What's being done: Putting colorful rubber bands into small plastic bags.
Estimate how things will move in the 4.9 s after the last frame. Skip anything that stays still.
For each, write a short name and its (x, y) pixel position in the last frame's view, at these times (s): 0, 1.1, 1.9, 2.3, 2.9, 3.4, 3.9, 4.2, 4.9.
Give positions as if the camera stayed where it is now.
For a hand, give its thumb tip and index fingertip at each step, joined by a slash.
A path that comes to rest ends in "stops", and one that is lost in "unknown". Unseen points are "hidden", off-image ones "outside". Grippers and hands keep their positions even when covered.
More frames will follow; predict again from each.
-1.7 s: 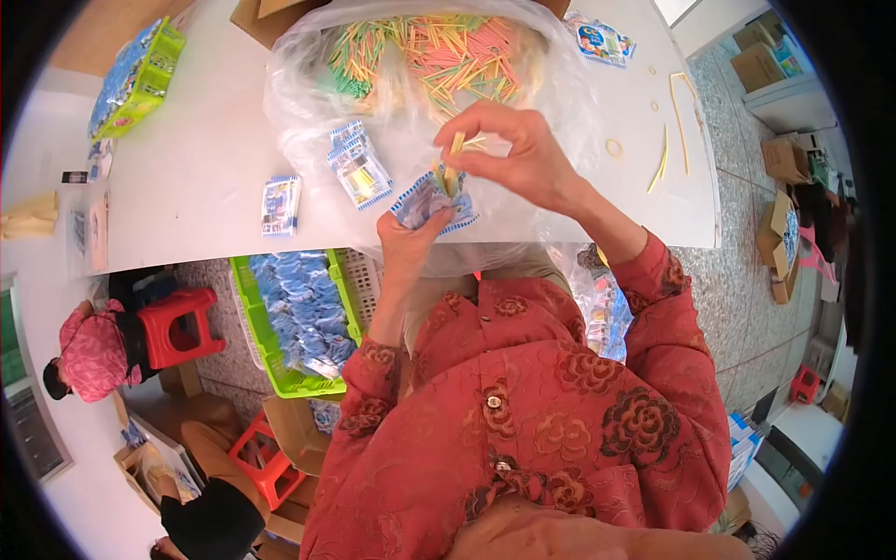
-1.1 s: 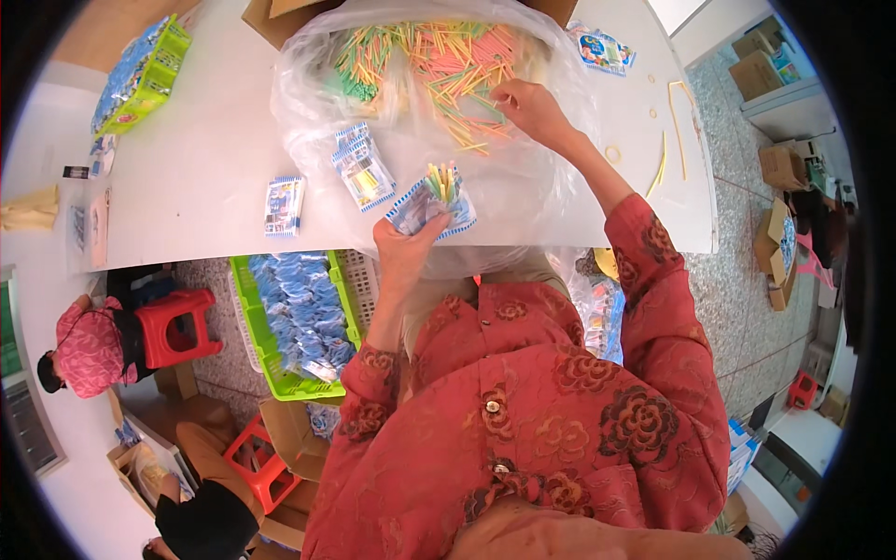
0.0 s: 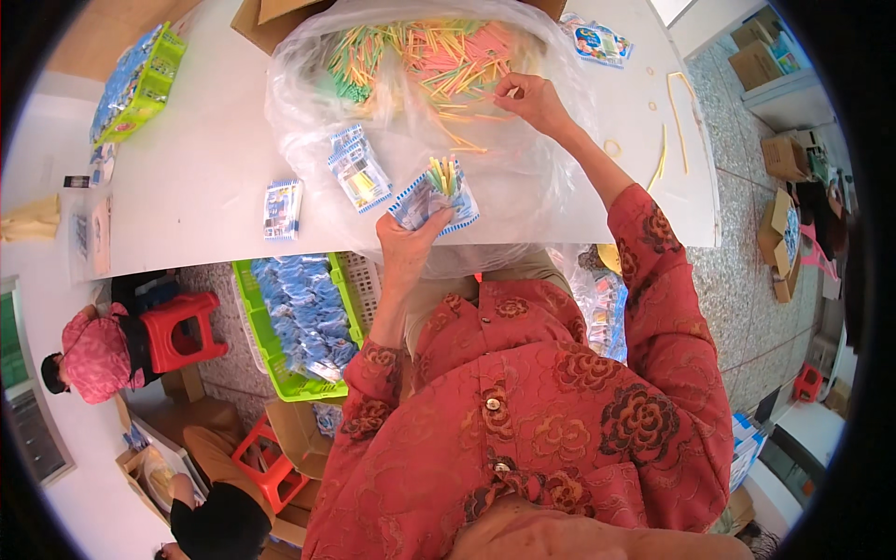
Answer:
stack of empty blue-and-white plastic bags: (417, 207) (417, 207) (400, 197) (376, 223) (385, 240) (424, 228) (412, 233) (417, 232) (427, 237)
small blue-and-white plastic bag: (444, 186) (447, 188) (485, 133) (449, 160) (365, 181) stops
bunch of colorful rubber bands: (507, 94) (453, 167) hidden hidden hidden hidden hidden hidden hidden
left hand: (447, 211)/(435, 187) (451, 212)/(439, 186) (392, 201)/(398, 189) (369, 223)/(369, 212) (382, 243)/(385, 231) (429, 226)/(424, 213) (434, 230)/(426, 214) (440, 229)/(431, 213) (451, 241)/(433, 212)
right hand: (496, 100)/(503, 98) (469, 159)/(460, 153) (510, 130)/(502, 124) (465, 131)/(459, 131) (387, 153)/(383, 143) (431, 207)/(443, 200) (436, 215)/(423, 189) (446, 221)/(428, 195) (454, 217)/(437, 205)

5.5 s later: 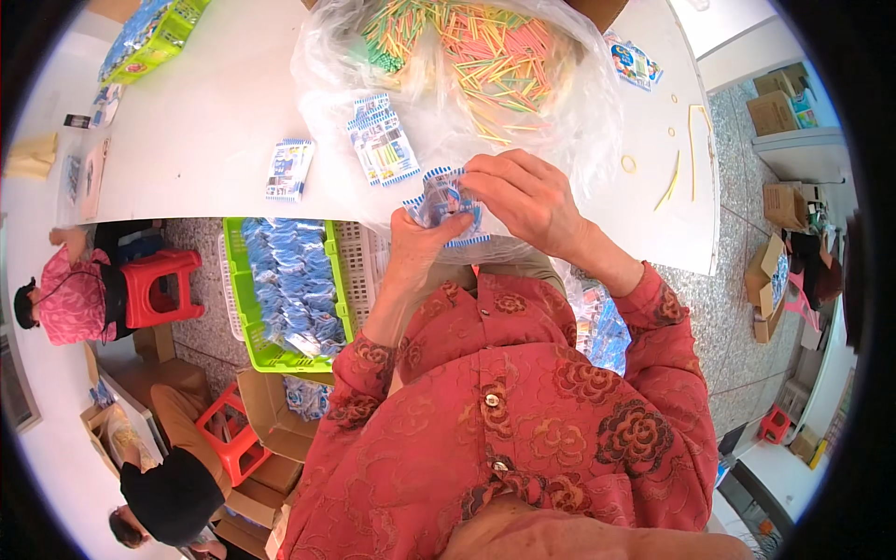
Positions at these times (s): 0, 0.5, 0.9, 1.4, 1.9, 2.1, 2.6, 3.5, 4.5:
stack of empty blue-and-white plastic bags: (444, 213) (451, 219) (443, 221) (433, 216) (421, 210) (420, 208) (425, 210) (422, 211) (447, 205)
small blue-and-white plastic bag: (447, 196) (455, 203) (447, 205) (430, 198) (419, 200) (416, 198) (423, 200) (421, 201) (453, 193)
left hand: (468, 216)/(459, 197) (472, 221)/(467, 207) (463, 221)/(460, 207) (452, 219)/(442, 194) (432, 215)/(416, 189) (431, 212)/(414, 189) (438, 214)/(424, 191) (438, 217)/(420, 190) (465, 206)/(460, 193)
right hand: (482, 194)/(473, 179) (482, 212)/(474, 195) (481, 210)/(478, 204) (466, 191)/(457, 185) (418, 115)/(428, 82) (423, 116)/(423, 88) (448, 77)/(453, 70) (450, 74)/(461, 67) (493, 118)/(498, 115)

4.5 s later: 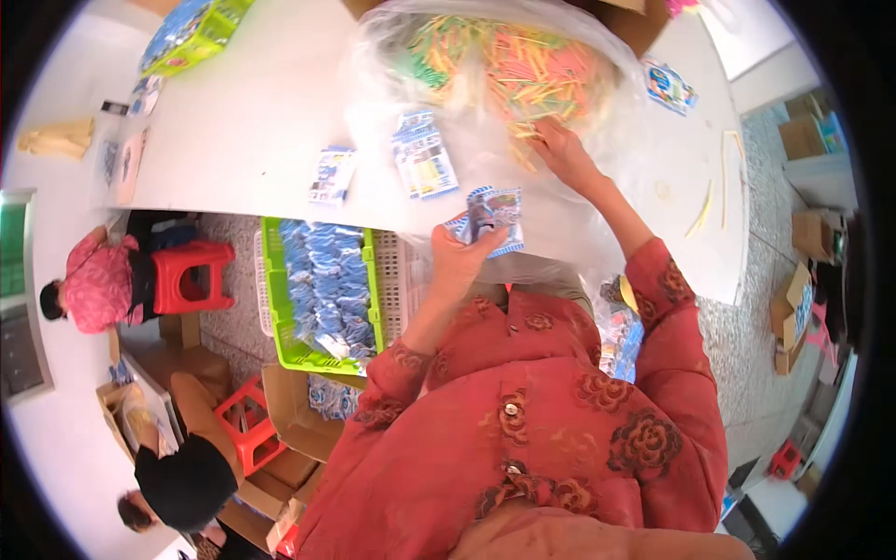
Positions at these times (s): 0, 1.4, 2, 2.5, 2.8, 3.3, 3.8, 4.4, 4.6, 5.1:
stack of empty blue-and-white plastic bags: (484, 225) (511, 191) (515, 188) (513, 187) (499, 179) (499, 188) (478, 179) (475, 181) (478, 181) (494, 182)
small blue-and-white plastic bag: (491, 214) (524, 175) (534, 173) (534, 173) (524, 170) (519, 180) (500, 167) (497, 165) (500, 166) (526, 173)
bunch of colorful rubber bands: (526, 132) (575, 182) (542, 149) (556, 157) (536, 149) (519, 145) (505, 142) (501, 143) (504, 143) hidden
bunch of colorful rubber bands: hidden hidden hidden hidden hidden hidden hidden hidden (531, 109) (561, 130)
left hand: (502, 228)/(498, 214) (531, 195)/(528, 186) (536, 191)/(534, 182) (534, 190)/(531, 182) (526, 181)/(522, 162) (516, 190)/(512, 188) (500, 182)/(492, 161) (494, 183)/(485, 163) (497, 184)/(491, 168) (519, 189)/(516, 175)
right hand: (532, 140)/(538, 137) (559, 178)/(556, 167) (558, 150)/(551, 144) (568, 140)/(549, 116) (561, 143)/(541, 112) (527, 144)/(496, 120) (543, 122)/(540, 114) (525, 131)/(520, 122) (532, 117)/(535, 114) (556, 135)/(551, 136)

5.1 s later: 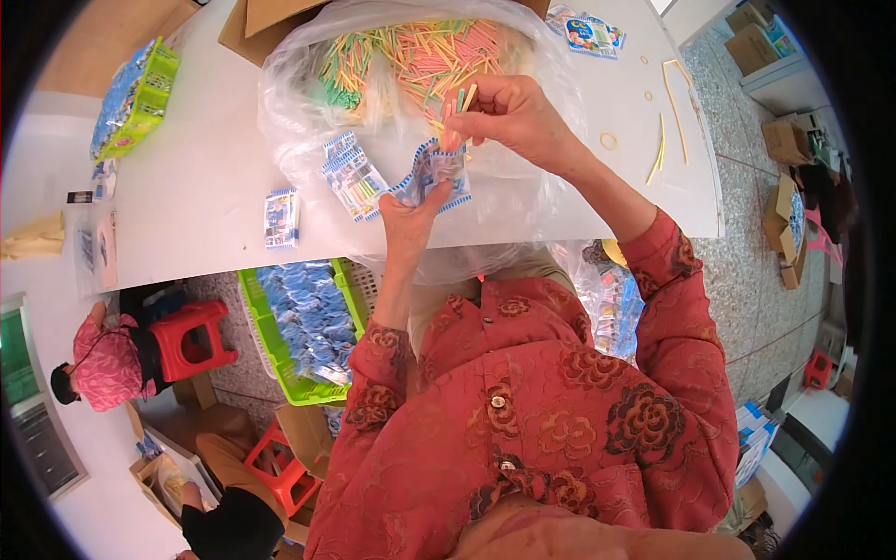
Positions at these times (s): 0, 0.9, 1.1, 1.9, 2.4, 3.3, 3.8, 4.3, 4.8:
stack of empty blue-and-white plastic bags: (420, 183) (404, 174) (409, 174) (377, 201) (330, 259) (403, 229) (395, 227) (421, 238) (416, 241)
small blue-and-white plastic bag: (444, 167) (443, 155) (446, 160) (478, 137) (384, 191) (363, 193) stops
small blue-and-white plastic bag: hidden hidden hidden hidden hidden (410, 211) (413, 215) (431, 230) (428, 237)
left hand: (446, 183)/(441, 170) (444, 175)/(432, 150) (444, 180)/(434, 152) (368, 194)/(365, 179) (321, 255)/(320, 237) (417, 231)/(412, 217) (426, 232)/(414, 212) (446, 247)/(436, 227) (445, 246)/(435, 224)
right hand: (453, 122)/(450, 124) (468, 114)/(454, 103) (466, 134)/(456, 128) (489, 115)/(482, 115) (380, 165)/(378, 165) (422, 207)/(432, 199) (432, 213)/(420, 190) (459, 249)/(449, 238) (456, 252)/(453, 246)

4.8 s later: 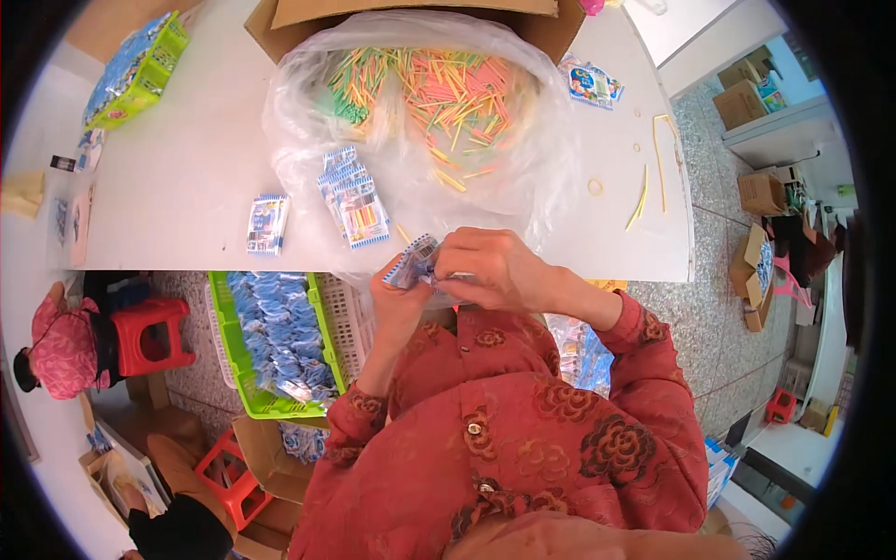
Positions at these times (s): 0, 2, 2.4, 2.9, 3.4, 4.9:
stack of empty blue-and-white plastic bags: (407, 265) (402, 251) (403, 252) (416, 225) (431, 214) (400, 215)
small blue-and-white plastic bag: (423, 262) (425, 243) (423, 244) (439, 217) (450, 203) (419, 205)
bunch of colorful rubber bands: hidden (488, 133) (481, 151) (508, 120) (499, 150) (425, 184)
left hand: (436, 273)/(428, 250) (432, 262)/(417, 232) (432, 264)/(418, 233) (441, 238)/(433, 215) (450, 223)/(446, 214) (434, 223)/(423, 199)
right hand: (451, 280)/(449, 274) (475, 135)/(481, 141) (471, 153)/(475, 152) (495, 130)/(501, 138) (490, 158)/(493, 164) (476, 144)/(464, 140)

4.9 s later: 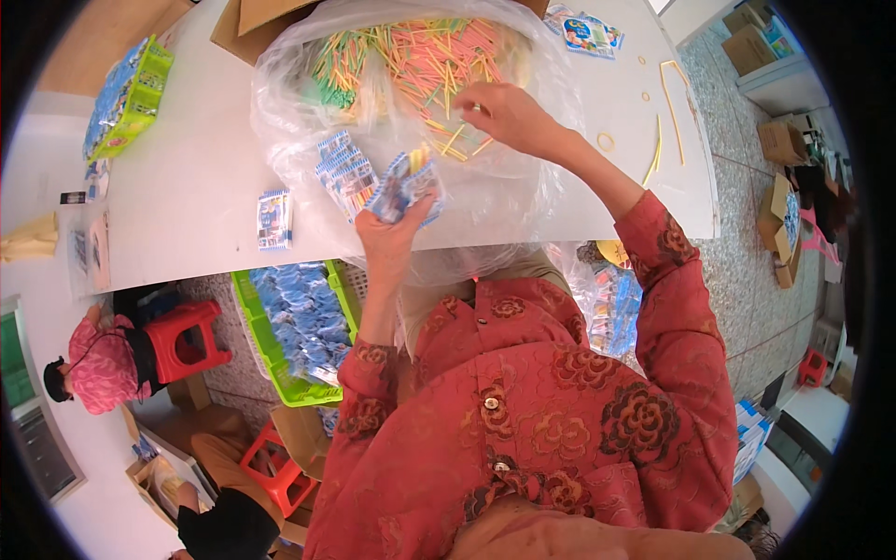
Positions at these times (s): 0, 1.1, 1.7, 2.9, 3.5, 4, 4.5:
stack of empty blue-and-white plastic bags: (395, 195) (373, 208) (373, 210) (412, 205) (395, 208) (387, 210) (396, 208)
small blue-and-white plastic bag: (413, 182) (396, 196) (396, 198) (431, 192) (417, 193) (409, 194) (417, 193)
bunch of colorful rubber bands: (416, 160) (391, 172) (393, 173) hidden hidden hidden hidden
bunch of colorful rubber bands: hidden (444, 143) (435, 138) (435, 156) (419, 174) (410, 176) (422, 174)
bunch of colorful rubber bands: hidden hidden hidden hidden hidden (454, 115) (418, 114)
left hand: (431, 198)/(417, 175) (405, 211)/(387, 189) (407, 213)/(391, 191) (442, 208)/(434, 191) (426, 211)/(414, 190) (418, 214)/(404, 192) (427, 213)/(412, 188)
right hand: (465, 111)/(453, 108) (448, 149)/(455, 144) (442, 147)/(445, 142) (433, 175)/(422, 161) (448, 98)/(438, 87) (461, 117)/(463, 114) (421, 129)/(420, 128)

